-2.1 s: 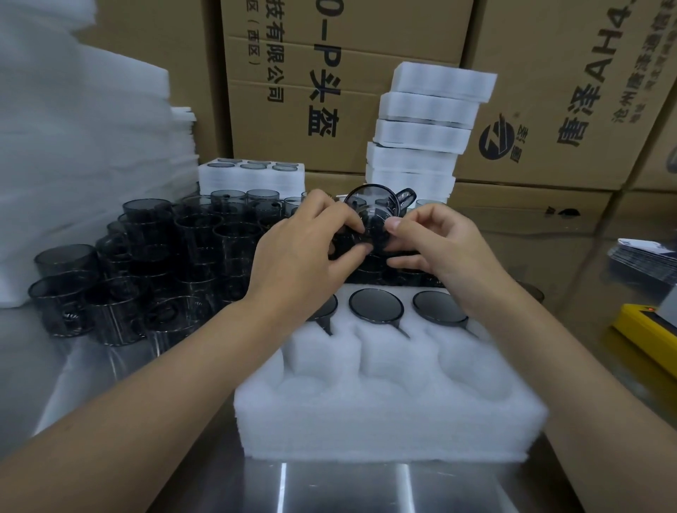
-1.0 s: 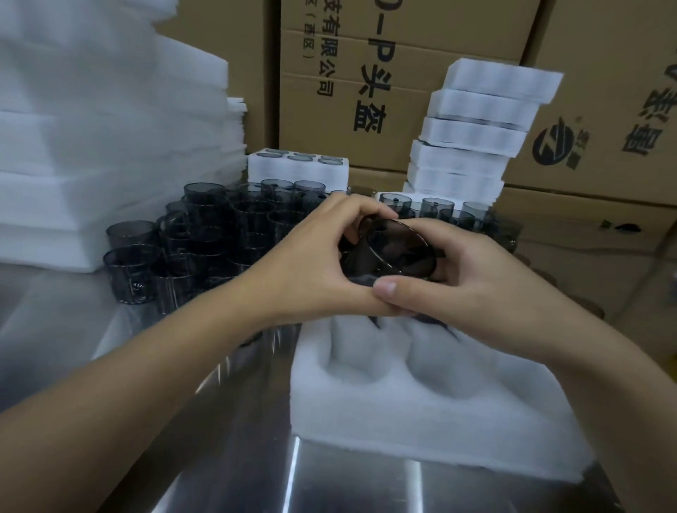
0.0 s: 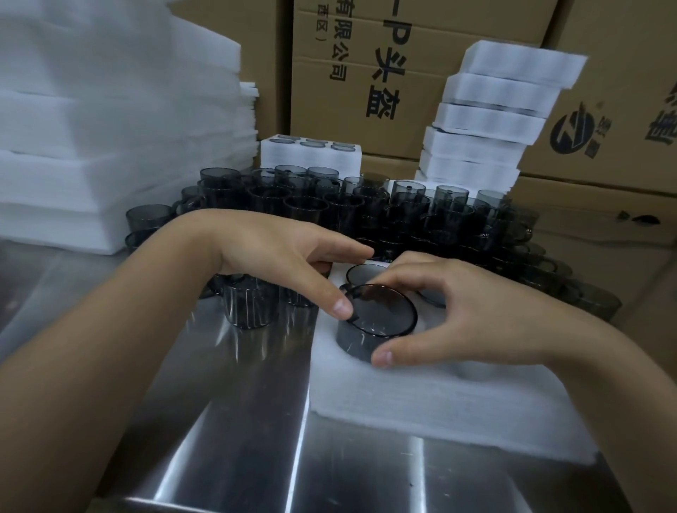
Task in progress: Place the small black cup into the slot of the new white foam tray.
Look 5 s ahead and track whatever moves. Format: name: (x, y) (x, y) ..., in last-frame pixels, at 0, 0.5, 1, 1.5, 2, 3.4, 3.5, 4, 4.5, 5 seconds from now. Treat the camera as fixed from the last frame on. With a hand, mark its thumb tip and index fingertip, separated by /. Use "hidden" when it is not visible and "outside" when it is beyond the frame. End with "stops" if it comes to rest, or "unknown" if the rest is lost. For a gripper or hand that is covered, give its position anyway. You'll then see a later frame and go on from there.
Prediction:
smoky black glass cup: (376, 323) (377, 325) (375, 336) stops
smoky black glass cup: (305, 210) (305, 210) (305, 210) (310, 216) (349, 179) (417, 248) (416, 250) (413, 247) (426, 249) (467, 310)
left hand: (346, 322)/(378, 256) (341, 321)/(371, 254) (353, 323)/(389, 270) (320, 223)/(319, 205) (350, 198)/(350, 187) (420, 291)/(426, 180) (423, 293)/(427, 180) (431, 293)/(420, 189) (442, 301)/(431, 186) (464, 289)/(452, 231)
right hand: (368, 367)/(350, 311) (396, 292)/(366, 263) (388, 323)/(376, 263) (436, 207)/(414, 252) (444, 200)/(419, 243) (422, 233)/(422, 216) (420, 233)/(419, 216) (417, 215)/(412, 230) (432, 227)/(422, 238) (468, 282)/(483, 292)

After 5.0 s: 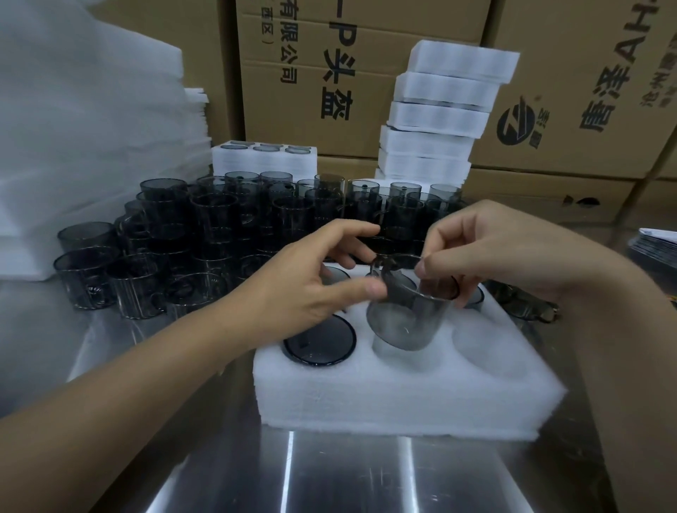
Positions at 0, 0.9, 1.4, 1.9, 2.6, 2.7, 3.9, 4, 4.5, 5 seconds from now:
smoky black glass cup: (409, 304) (415, 330) (406, 335) (407, 341) stops
smoky black glass cup: (292, 217) (292, 217) (292, 217) (292, 217) (292, 217) (292, 217) (299, 214) (310, 205) (400, 224) (400, 243)
left hand: (399, 284)/(390, 227) (362, 249)/(380, 260) (351, 295)/(385, 310) (352, 310)/(385, 327) (375, 322)/(384, 337) (375, 315)/(384, 337) (308, 213)/(299, 202) (323, 202)/(314, 190) (392, 252)/(397, 241) (403, 281)/(398, 167)
right hand: (410, 276)/(424, 285) (415, 299)/(446, 306) (407, 302)/(422, 310) (429, 328)/(458, 312) (418, 334)/(422, 316) (418, 331)/(420, 314) (442, 287)/(444, 295) (445, 265)/(447, 274) (413, 227)/(401, 215) (406, 249)/(400, 225)

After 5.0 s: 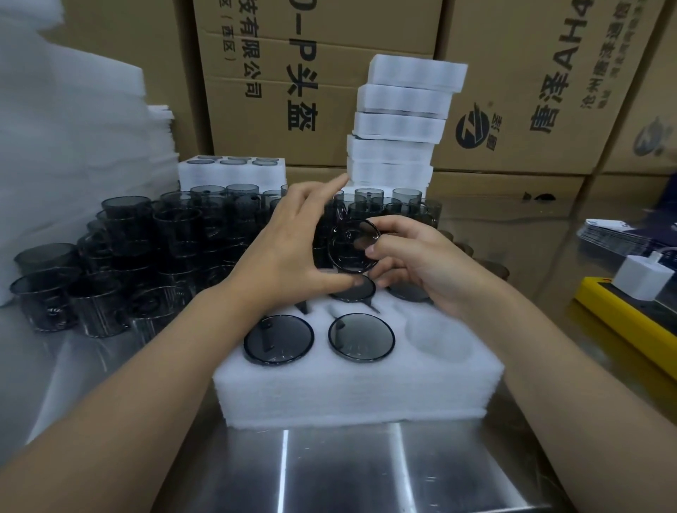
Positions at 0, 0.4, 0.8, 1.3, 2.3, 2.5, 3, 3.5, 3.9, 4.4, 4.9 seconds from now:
smoky black glass cup: (350, 244) (355, 244) (357, 242) (352, 245) (450, 318) (444, 320) (439, 319) (440, 321) (443, 324) (441, 327) (440, 331)
left hand: (361, 281)/(348, 175) (363, 282)/(347, 191) (366, 278)/(347, 186) (366, 280)/(350, 184) (373, 252)/(385, 254) (372, 246)/(381, 254) (406, 283)/(412, 279) (384, 290)/(415, 298) (392, 301)/(417, 317) (390, 304)/(430, 313) (386, 308)/(431, 324)
right hand: (362, 251)/(357, 229) (371, 254)/(354, 228) (371, 246)/(353, 229) (355, 232)/(358, 224) (439, 289)/(466, 293) (435, 284)/(457, 296) (414, 284)/(456, 277) (460, 292)/(478, 283) (450, 305)/(477, 294) (463, 307)/(469, 306) (459, 318)/(486, 319)

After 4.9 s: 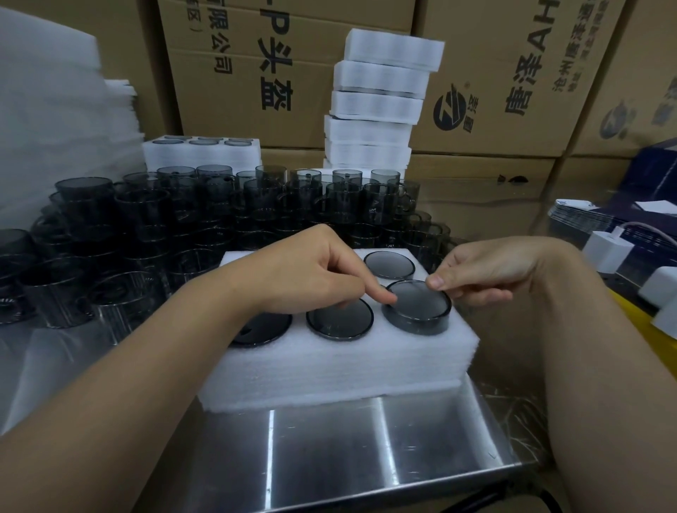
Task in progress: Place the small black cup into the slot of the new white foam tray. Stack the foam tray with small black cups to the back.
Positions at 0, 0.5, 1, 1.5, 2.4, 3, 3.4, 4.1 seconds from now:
smoky black glass cup: (264, 329) (264, 329) (264, 329) (202, 137) (163, 111) hidden hidden hidden
smoky black glass cup: (340, 319) (340, 319) (340, 319) (308, 142) (194, 110) (193, 106) hidden hidden
smoky black glass cup: (417, 306) (417, 312) (416, 313) (390, 148) (223, 110) (227, 107) (227, 107) hidden
white foam tray: (338, 335) (338, 335) (337, 334) (303, 191) (198, 128) (200, 124) (194, 123) (194, 123)
white foam tray: hidden hidden hidden hidden (300, 172) (328, 174) (338, 165) (360, 100)
left hand: (364, 286)/(408, 299) (378, 291)/(415, 305) (306, 359)/(337, 316) (192, 188)/(266, 130) (142, 115)/(149, 119) (157, 128)/(185, 116) (198, 125)/(218, 124) (215, 113)/(235, 113)
right hand: (436, 293)/(461, 294) (428, 307)/(442, 312) (382, 373)/(335, 308) (345, 222)/(324, 152) (238, 127)/(225, 113) (364, 178)/(352, 182) (357, 174)/(356, 169) (378, 100)/(372, 94)

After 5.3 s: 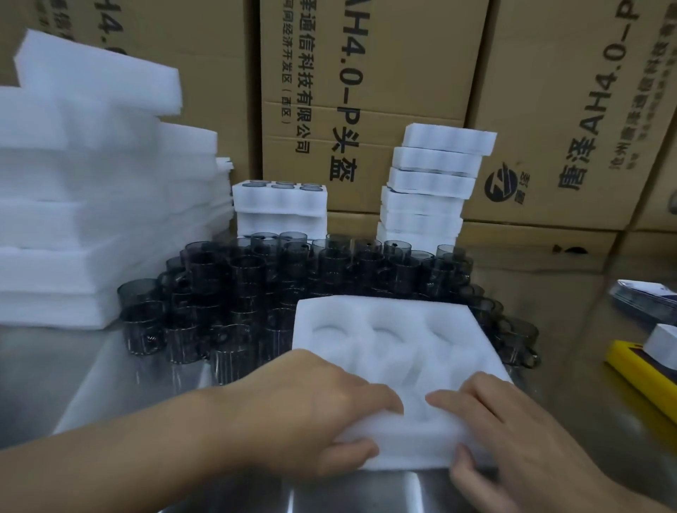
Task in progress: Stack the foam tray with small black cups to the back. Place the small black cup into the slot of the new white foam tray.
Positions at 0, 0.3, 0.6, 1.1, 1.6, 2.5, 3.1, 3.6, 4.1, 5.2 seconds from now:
white foam tray: (394, 376) (399, 404) (394, 395) stops
smoky black glass cup: (420, 267) (420, 267) (420, 267) (420, 267) (427, 268) (438, 267) (377, 266) (379, 270) (384, 268) (371, 265)
left hand: (389, 434)/(418, 392) (399, 454)/(424, 408) (395, 407)/(409, 374) (360, 290)/(372, 284) (380, 304)/(395, 310) (373, 291)/(389, 296) (346, 275)/(368, 253) (361, 258)/(370, 263) (368, 260)/(368, 254) (351, 260)/(361, 267)
right hand: (471, 464)/(434, 412) (486, 477)/(442, 425) (435, 396)/(416, 386) (392, 284)/(382, 296) (420, 274)/(426, 246) (426, 281)/(437, 250) (391, 280)/(379, 269) (383, 287)/(376, 281) (382, 290)/(392, 239) (361, 262)/(372, 225)

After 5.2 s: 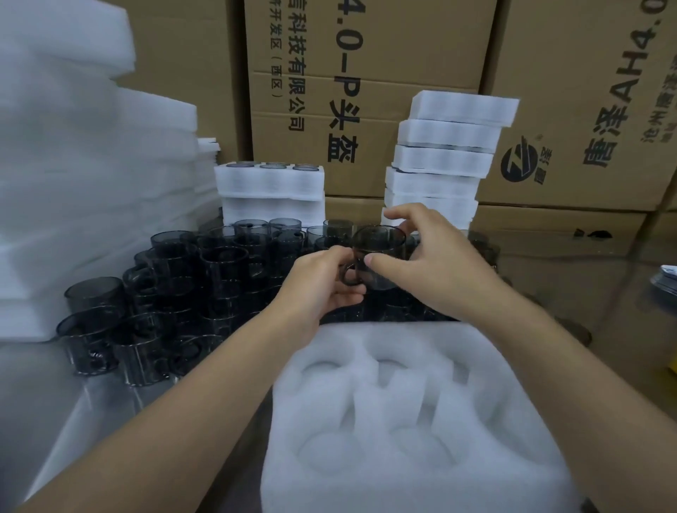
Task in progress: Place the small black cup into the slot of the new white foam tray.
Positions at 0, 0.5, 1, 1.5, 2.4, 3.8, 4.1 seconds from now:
smoky black glass cup: (380, 257) (348, 303) (324, 330) (321, 334) (323, 345) (327, 353) (327, 353)
left hand: (353, 250)/(366, 259) (333, 274)/(331, 312) (298, 317)/(300, 333) (294, 315)/(301, 325) (302, 347)/(303, 336) (393, 285)/(377, 289) (397, 303)/(382, 305)
right hand: (366, 252)/(379, 205) (347, 312)/(337, 254) (333, 348)/(310, 290) (333, 357)/(312, 308) (331, 335)/(313, 320) (428, 273)/(415, 221) (425, 279)/(410, 233)

